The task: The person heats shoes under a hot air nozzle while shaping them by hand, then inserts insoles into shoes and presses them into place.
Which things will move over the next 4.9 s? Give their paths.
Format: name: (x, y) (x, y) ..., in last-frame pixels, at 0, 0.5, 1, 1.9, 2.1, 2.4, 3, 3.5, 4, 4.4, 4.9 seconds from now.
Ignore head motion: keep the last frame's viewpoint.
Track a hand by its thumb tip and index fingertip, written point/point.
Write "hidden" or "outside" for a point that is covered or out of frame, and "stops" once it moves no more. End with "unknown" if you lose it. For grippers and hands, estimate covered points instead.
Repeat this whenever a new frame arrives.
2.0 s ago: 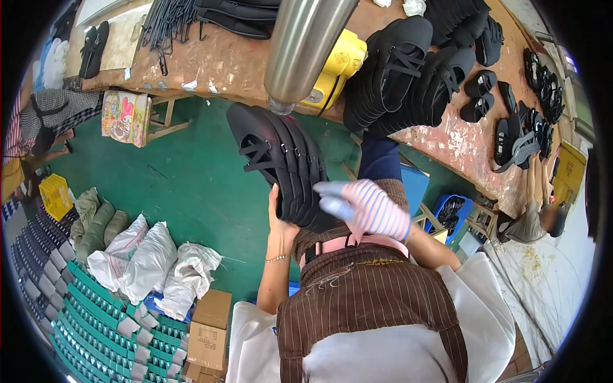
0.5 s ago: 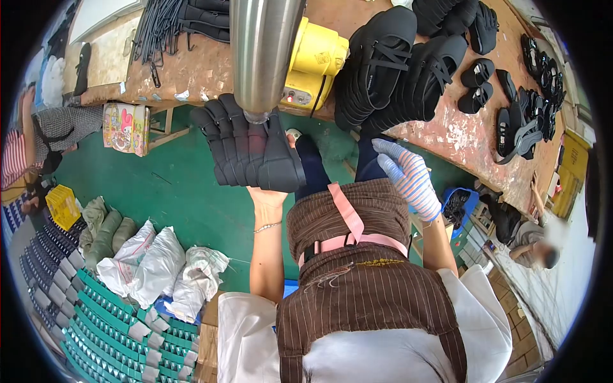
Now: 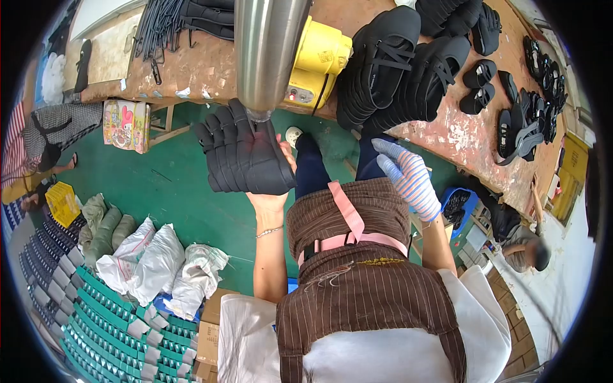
stack of black strapped shoes: (244, 153) (252, 188) (298, 223) (293, 171) (289, 164) (276, 164) (269, 175) (286, 182) (276, 169) (259, 174) (247, 191)
left hand: (244, 155)/(279, 136) (237, 207)/(254, 197) (232, 202)/(264, 211) (231, 195)/(254, 164) (227, 185)/(250, 160) (212, 182)/(237, 159) (221, 206)/(232, 176) (264, 172)/(290, 168) (255, 165)/(279, 152) (253, 163)/(275, 149) (256, 167)/(280, 154)
right hand: (381, 160)/(379, 144) (367, 170)/(365, 150) (338, 208)/(320, 194) (345, 174)/(325, 168) (345, 165)/(325, 164) (330, 161)/(312, 162) (329, 176)/(317, 174) (317, 255)/(306, 230) (379, 170)/(371, 155) (381, 166)/(374, 151) (375, 167)/(369, 153)

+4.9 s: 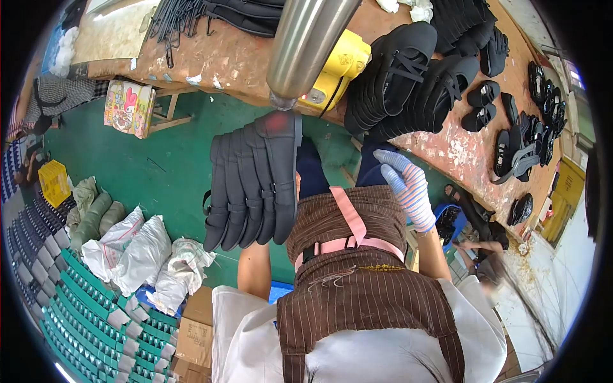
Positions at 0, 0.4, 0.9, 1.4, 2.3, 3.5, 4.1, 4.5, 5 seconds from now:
stack of black strapped shoes: (254, 182) (199, 139) hidden outside outside outside hidden hidden hidden
stack of black strapped shoes: (443, 93) (443, 93) (443, 93) (439, 90) (452, 100) (373, 175) (309, 157) (299, 154) (269, 160)
left hand: (264, 160)/(289, 149) (164, 154)/(176, 126) outside outside (362, 162)/(354, 152) (300, 188)/(306, 156) (230, 172)/(252, 153) (217, 177)/(240, 154) (206, 210)/(223, 178)
right hand: (384, 170)/(379, 156) (388, 165)/(384, 152) (415, 164)/(414, 152) (428, 122)/(428, 119) (435, 127)/(443, 111) (351, 210)/(349, 182) (318, 200)/(307, 183) (313, 195)/(300, 178) (304, 192)/(289, 178)

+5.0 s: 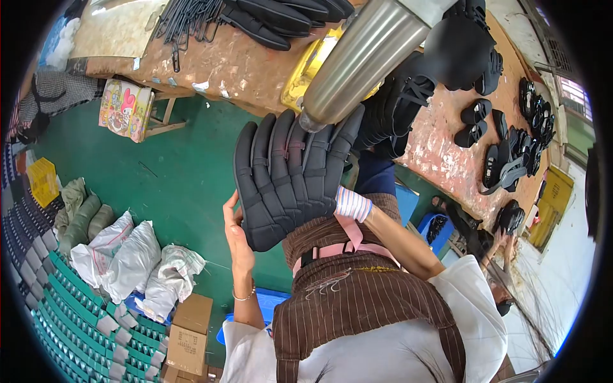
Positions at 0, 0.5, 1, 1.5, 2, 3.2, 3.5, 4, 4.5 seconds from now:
stack of black strapped shoes: (290, 177) (270, 182) (265, 189) (297, 176) (304, 163) (281, 181) (276, 171) (286, 167) (295, 163)
left hand: (230, 225)/(238, 191) (215, 239)/(222, 210) (217, 258)/(223, 225) (228, 197)/(248, 182) (235, 169)/(250, 157) (266, 218)/(266, 204) (283, 210)/(289, 197) unknown
right hand: (314, 206)/(299, 192) (294, 207)/(281, 195) (294, 208)/(280, 200) (302, 213)/(289, 204) (303, 190)/(290, 180) (304, 214)/(307, 203) (304, 214)/(316, 202) (392, 173)/(388, 165) (393, 176)/(390, 166)

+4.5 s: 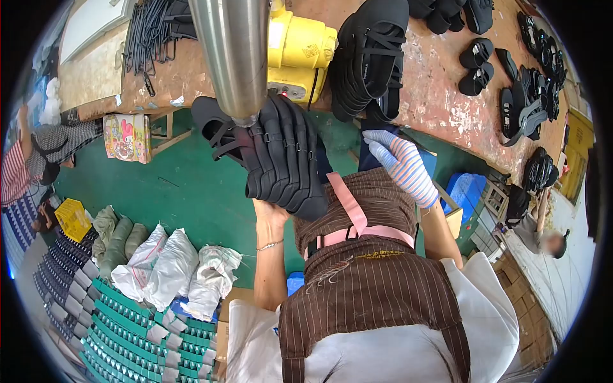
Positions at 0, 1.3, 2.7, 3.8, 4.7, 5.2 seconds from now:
stack of black strapped shoes: (268, 153) (247, 158) (232, 183) (248, 224) (253, 246) (239, 238)
white wiping cloth: outside outside outside (344, 174) (217, 179) (396, 8)
left hand: (252, 171)/(279, 155) (240, 162)/(274, 139) (252, 200)/(271, 173) (246, 234)/(252, 204) (257, 260)/(261, 225) (260, 254)/(259, 223)
right hand: (372, 146)/(369, 135) (374, 149)/(372, 134) (405, 103)/(395, 90) (325, 224)/(287, 174) (220, 269)/(185, 257) (426, 21)/outside

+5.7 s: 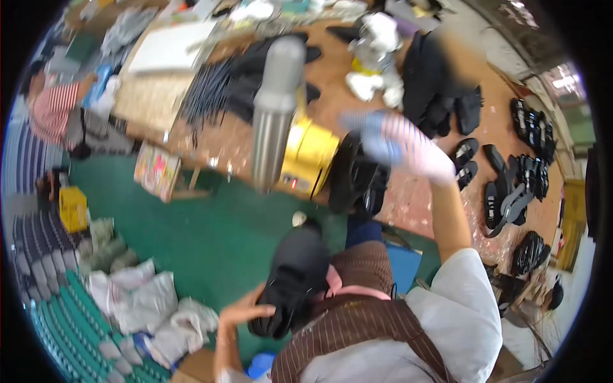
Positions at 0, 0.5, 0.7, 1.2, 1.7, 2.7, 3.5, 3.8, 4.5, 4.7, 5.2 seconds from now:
stack of black strapped shoes: (292, 280) (303, 272) (301, 259) (269, 235) (266, 225) (249, 227) (244, 248) (256, 246) (264, 229) (255, 231) (239, 243)
left hand: (276, 310)/(277, 285) (235, 231)/(270, 244) (237, 247)/(270, 242) (224, 232)/(250, 220) (220, 230)/(242, 218) (216, 224)/(230, 214) (236, 262)/(248, 244) (244, 250)/(263, 237) (241, 212)/(263, 203) (234, 221)/(257, 210) (222, 240)/(245, 226)
right hand: (362, 149)/(349, 109) (352, 280)/(335, 258) (348, 272)/(331, 258) (321, 255)/(311, 256) (315, 246)/(307, 245) (304, 252)/(291, 248) (260, 292)/(277, 259) (282, 288)/(278, 276) (344, 253)/(345, 240) (343, 253)/(344, 239) (337, 252)/(339, 238)

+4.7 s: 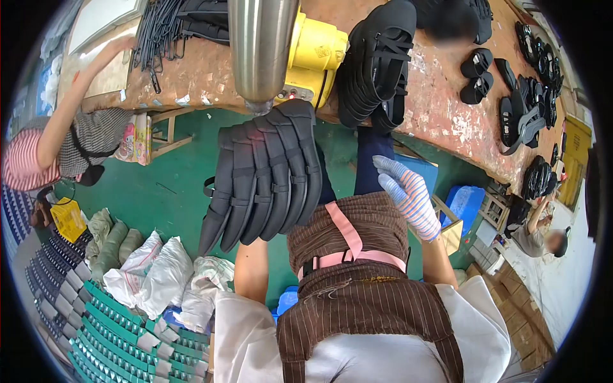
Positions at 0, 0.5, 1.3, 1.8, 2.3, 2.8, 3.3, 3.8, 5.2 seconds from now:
stack of black strapped shoes: (263, 177) (248, 196) (205, 130) (188, 25) (190, 32) (193, 39) stops
stack of black strapped shoes: (378, 59) (378, 59) (378, 59) (378, 59) (378, 59) (378, 59) (388, 54) (444, 78) (458, 137)
black strapped shoe: (392, 112) (392, 112) (392, 112) (392, 112) (395, 94) (395, 50) (407, 51) hidden hidden
left hand: (225, 164)/(251, 141) (216, 193)/(240, 165) (187, 149)/(210, 128) (190, 47)/(212, 58) (259, 197)/(259, 195) (295, 181)/(292, 174) (355, 73)/(349, 74) (400, 110)/(378, 85) (383, 73)/(386, 48)
right hand: (382, 179)/(379, 160) (375, 179)/(373, 159) (375, 179)/(373, 159) (411, 145)/(411, 136) (396, 117)/(400, 110) (396, 87)/(405, 73) (385, 90)/(386, 76) (414, 118)/(419, 93) (452, 169)/(449, 155)

